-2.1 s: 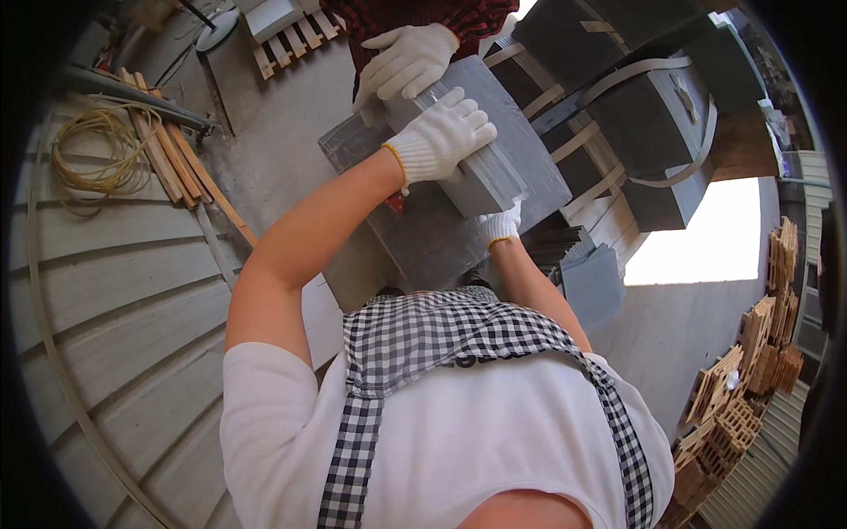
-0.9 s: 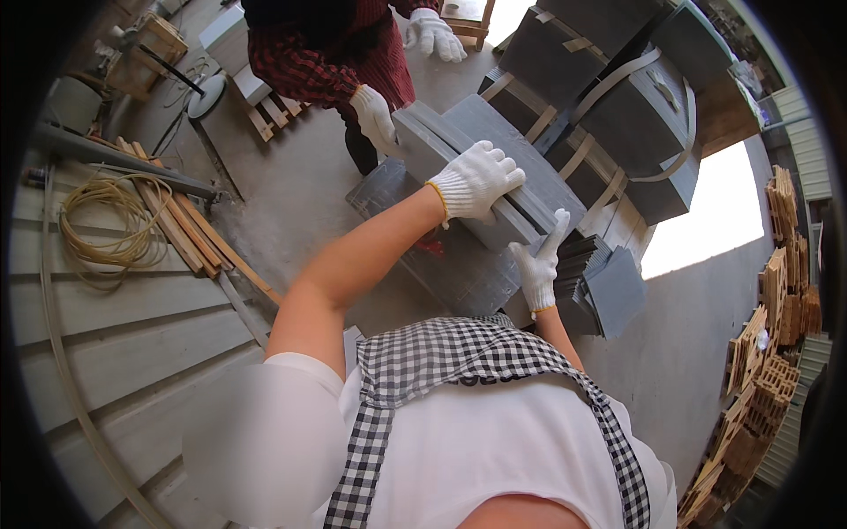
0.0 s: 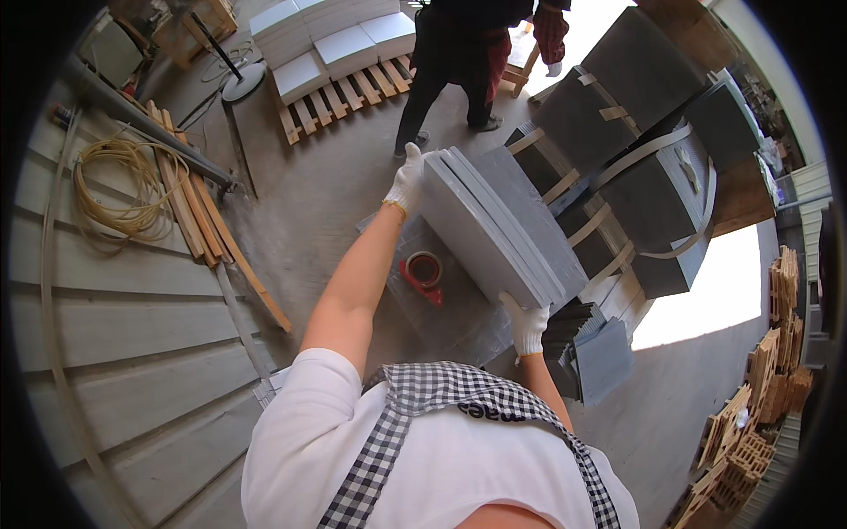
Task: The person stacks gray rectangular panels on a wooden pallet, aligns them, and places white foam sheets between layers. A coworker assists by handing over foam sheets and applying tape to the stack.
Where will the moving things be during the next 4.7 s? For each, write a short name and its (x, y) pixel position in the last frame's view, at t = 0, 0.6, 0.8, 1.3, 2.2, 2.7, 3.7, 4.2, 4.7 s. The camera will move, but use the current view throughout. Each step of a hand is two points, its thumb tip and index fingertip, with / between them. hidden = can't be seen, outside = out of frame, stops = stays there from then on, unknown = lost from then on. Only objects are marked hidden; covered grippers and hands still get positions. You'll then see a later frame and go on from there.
left hand: (411, 142)/(431, 153) (430, 146)/(446, 158) (423, 142)/(442, 159) (441, 148)/(459, 161) (449, 143)/(460, 152) (444, 142)/(457, 151) (457, 148)/(465, 153) (471, 143)/(455, 127) (531, 233)/(515, 225)
right hand: (503, 295)/(526, 285) (511, 298)/(543, 281) (508, 300)/(547, 285) (507, 293)/(526, 294) (485, 305)/(506, 291) (491, 306)/(501, 293) (571, 288)/(573, 261) (521, 287)/(556, 265) (519, 286)/(557, 265)

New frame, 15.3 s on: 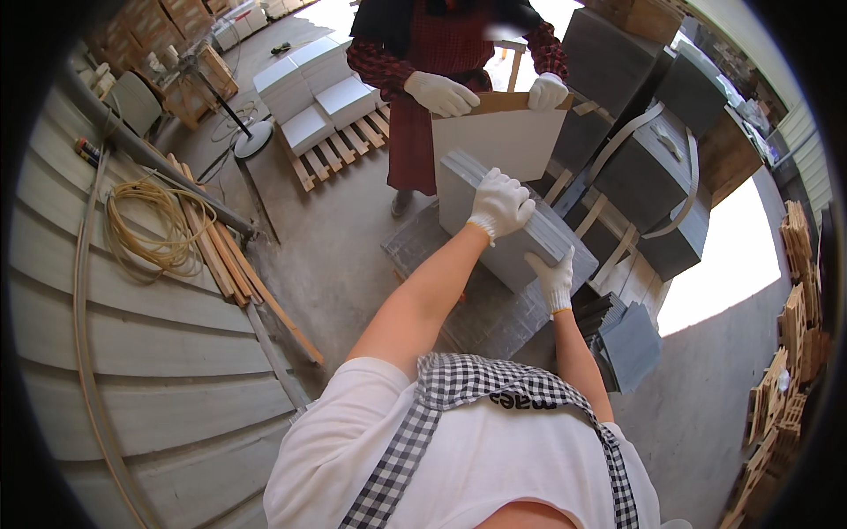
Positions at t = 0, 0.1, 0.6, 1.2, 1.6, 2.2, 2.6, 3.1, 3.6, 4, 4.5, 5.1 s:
stack of gray panels: (500, 225) (501, 224) (501, 224) (502, 224) (501, 224) (501, 224) (502, 226) (513, 231) (522, 243) hidden hidden hidden
white cardboard box: (498, 140) (498, 140) (498, 140) (498, 140) (498, 140) (498, 140) (498, 140) (498, 140) (498, 140) (498, 140) (587, 204) (522, 231)
left hand: (531, 202)/(520, 202) (530, 202)/(520, 202) (531, 201)/(520, 202) (531, 201)/(520, 201) (531, 202)/(520, 201) (531, 201)/(522, 201) (530, 201)/(519, 201) (534, 217)/(529, 208) (511, 176)/(516, 150) (526, 83)/(510, 11) (545, 122)/(538, 91) (507, 205)/(498, 190)
right hand: (530, 255)/(561, 241) (528, 256)/(560, 241) (530, 256)/(561, 242) (527, 256)/(567, 242) (528, 255)/(565, 241) (527, 256)/(562, 241) (526, 256)/(559, 244) (522, 255)/(551, 244) (518, 255)/(548, 242) (527, 252)/(542, 243) (523, 260)/(529, 251) (510, 301)/(525, 287)

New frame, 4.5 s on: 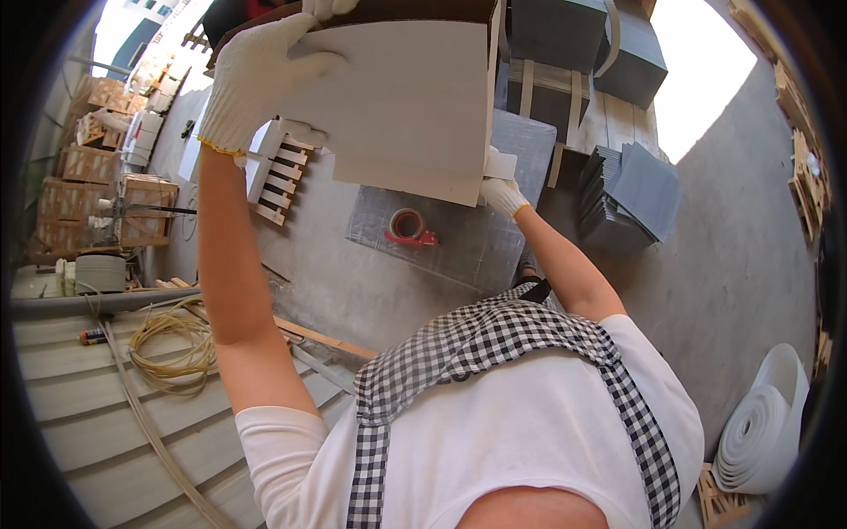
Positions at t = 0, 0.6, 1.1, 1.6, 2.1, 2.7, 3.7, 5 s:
white cardboard box: (397, 106) (417, 163) (417, 175) (420, 174) (418, 174) (417, 174) (424, 169) (416, 167)
left hand: (321, 64)/(301, 42) (387, 144)/(371, 137) (392, 162)/(379, 154) (397, 156)/(381, 136) (406, 141)/(394, 118) (418, 134)/(408, 135) (369, 149)/(324, 155) (331, 137)/(334, 131)
right hand: (462, 173)/(465, 160) (481, 215)/(490, 193) (489, 157)/(489, 139) (470, 154)/(468, 124) (496, 141)/(475, 132) (455, 168)/(460, 136) (455, 170)/(457, 138) (467, 190)/(483, 152)

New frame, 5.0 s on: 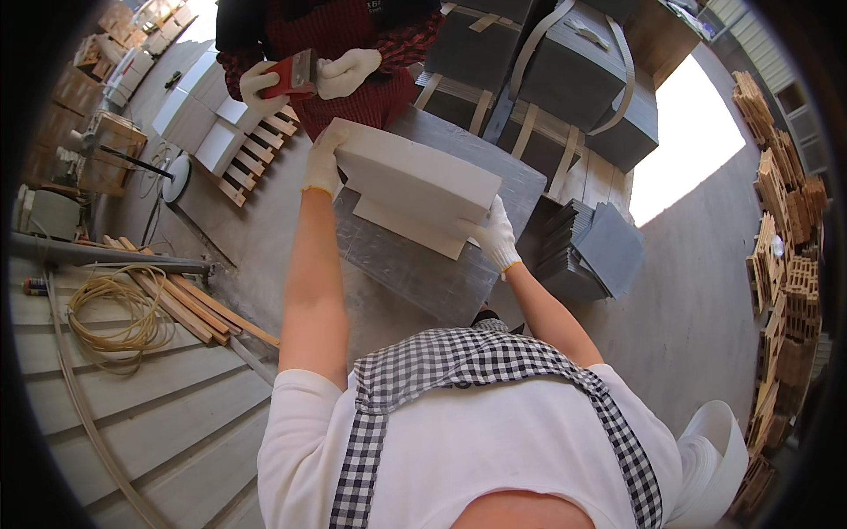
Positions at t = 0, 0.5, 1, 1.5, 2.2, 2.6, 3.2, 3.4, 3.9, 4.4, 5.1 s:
white cardboard box: (413, 185) (412, 184) (415, 190) (414, 191) (412, 186) (405, 182) (393, 189) (389, 181) (395, 203) (398, 208) (396, 222)
left hand: (340, 131)/(342, 125) (338, 132)/(342, 124) (340, 131)/(348, 122) (339, 132)/(346, 120) (336, 135)/(337, 126) (490, 170)/(477, 153) (483, 178)/(470, 177) (485, 174)/(474, 172) (489, 181)/(470, 174) (475, 192)/(410, 175) (407, 265)/(384, 272)
right hand: (460, 221)/(484, 188) (459, 222)/(482, 192) (461, 234)/(484, 206) (464, 212)/(516, 174) (459, 191)/(499, 160) (471, 187)/(503, 160) (457, 236)/(469, 213) (475, 229)/(465, 243) (458, 220)/(438, 237) (459, 218)/(441, 233) (469, 203)/(454, 209)

